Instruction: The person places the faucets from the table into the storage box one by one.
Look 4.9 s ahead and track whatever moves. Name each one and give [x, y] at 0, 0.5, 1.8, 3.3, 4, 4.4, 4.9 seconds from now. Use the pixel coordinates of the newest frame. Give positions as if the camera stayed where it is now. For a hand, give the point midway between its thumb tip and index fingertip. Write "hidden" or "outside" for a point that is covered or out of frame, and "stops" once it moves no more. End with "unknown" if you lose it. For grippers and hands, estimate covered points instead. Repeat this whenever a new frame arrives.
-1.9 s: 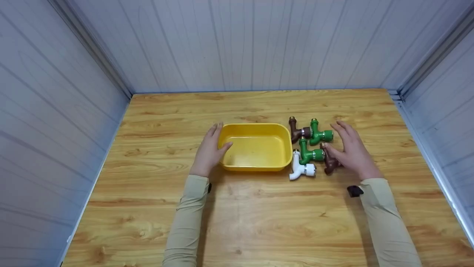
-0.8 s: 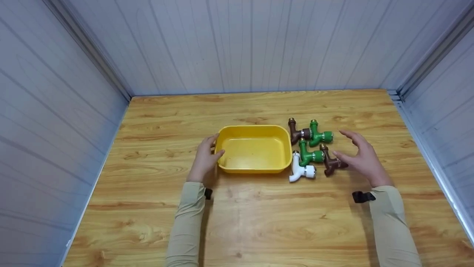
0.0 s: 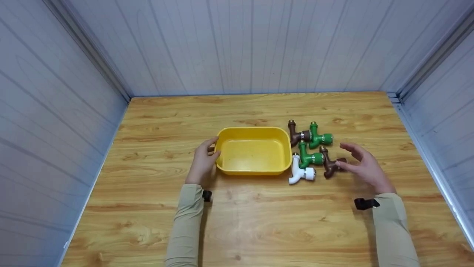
right hand: [337, 152] [337, 158] [338, 159] [339, 160] [338, 161] [339, 162] [344, 161]

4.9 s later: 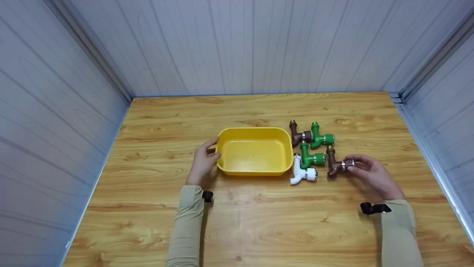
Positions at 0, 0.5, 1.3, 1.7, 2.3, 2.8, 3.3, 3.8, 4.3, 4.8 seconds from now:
brown faucet: [338, 165] [339, 161] [331, 154] [321, 152] [304, 150] [295, 149] [280, 149] [272, 149] [267, 149] [260, 151]
right hand: [345, 162] [348, 158] [340, 151] [329, 148] [313, 145] [304, 145] [287, 144] [278, 145] [274, 144] [265, 146]

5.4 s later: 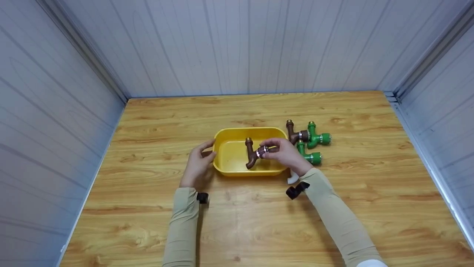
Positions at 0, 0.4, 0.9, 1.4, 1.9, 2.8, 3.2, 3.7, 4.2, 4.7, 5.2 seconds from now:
brown faucet: [254, 154] [252, 156] [250, 157] [250, 157] [249, 158] [242, 158] stops
right hand: [259, 150] [256, 150] [255, 151] [254, 152] [254, 149] [250, 144] [249, 144] [253, 143] [259, 139] [266, 135] [273, 132]

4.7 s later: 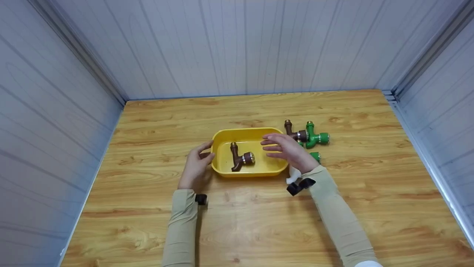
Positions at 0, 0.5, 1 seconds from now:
right hand: [264, 136] [271, 133] [281, 131]

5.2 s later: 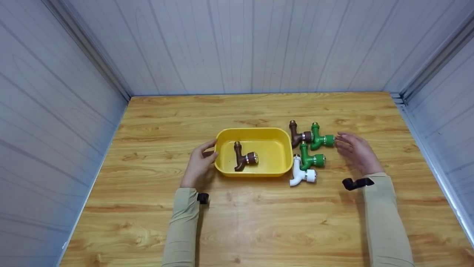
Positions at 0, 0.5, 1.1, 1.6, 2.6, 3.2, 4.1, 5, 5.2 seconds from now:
green faucet: [320, 139] [320, 139] [320, 139] [320, 139] [322, 140] [324, 140] [327, 141] [331, 142] [333, 141]
right hand: [339, 133] [335, 133] [331, 135] [330, 135] [330, 136] [330, 137] [334, 138] [338, 138] [339, 138]

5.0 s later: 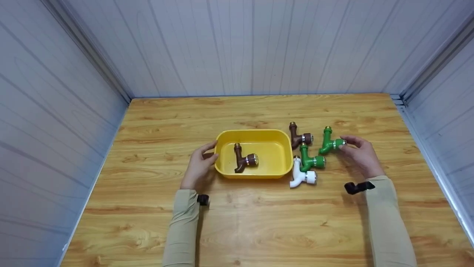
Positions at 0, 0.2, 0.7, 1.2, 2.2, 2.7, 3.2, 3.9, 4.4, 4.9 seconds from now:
green faucet: [331, 143] [333, 143] [331, 138] [328, 136] [321, 133] [318, 133] [312, 135] [302, 139] [298, 141] [292, 144]
right hand: [338, 140] [339, 139] [338, 137] [336, 135] [330, 132] [327, 132] [321, 134] [311, 138] [305, 139] [300, 142]

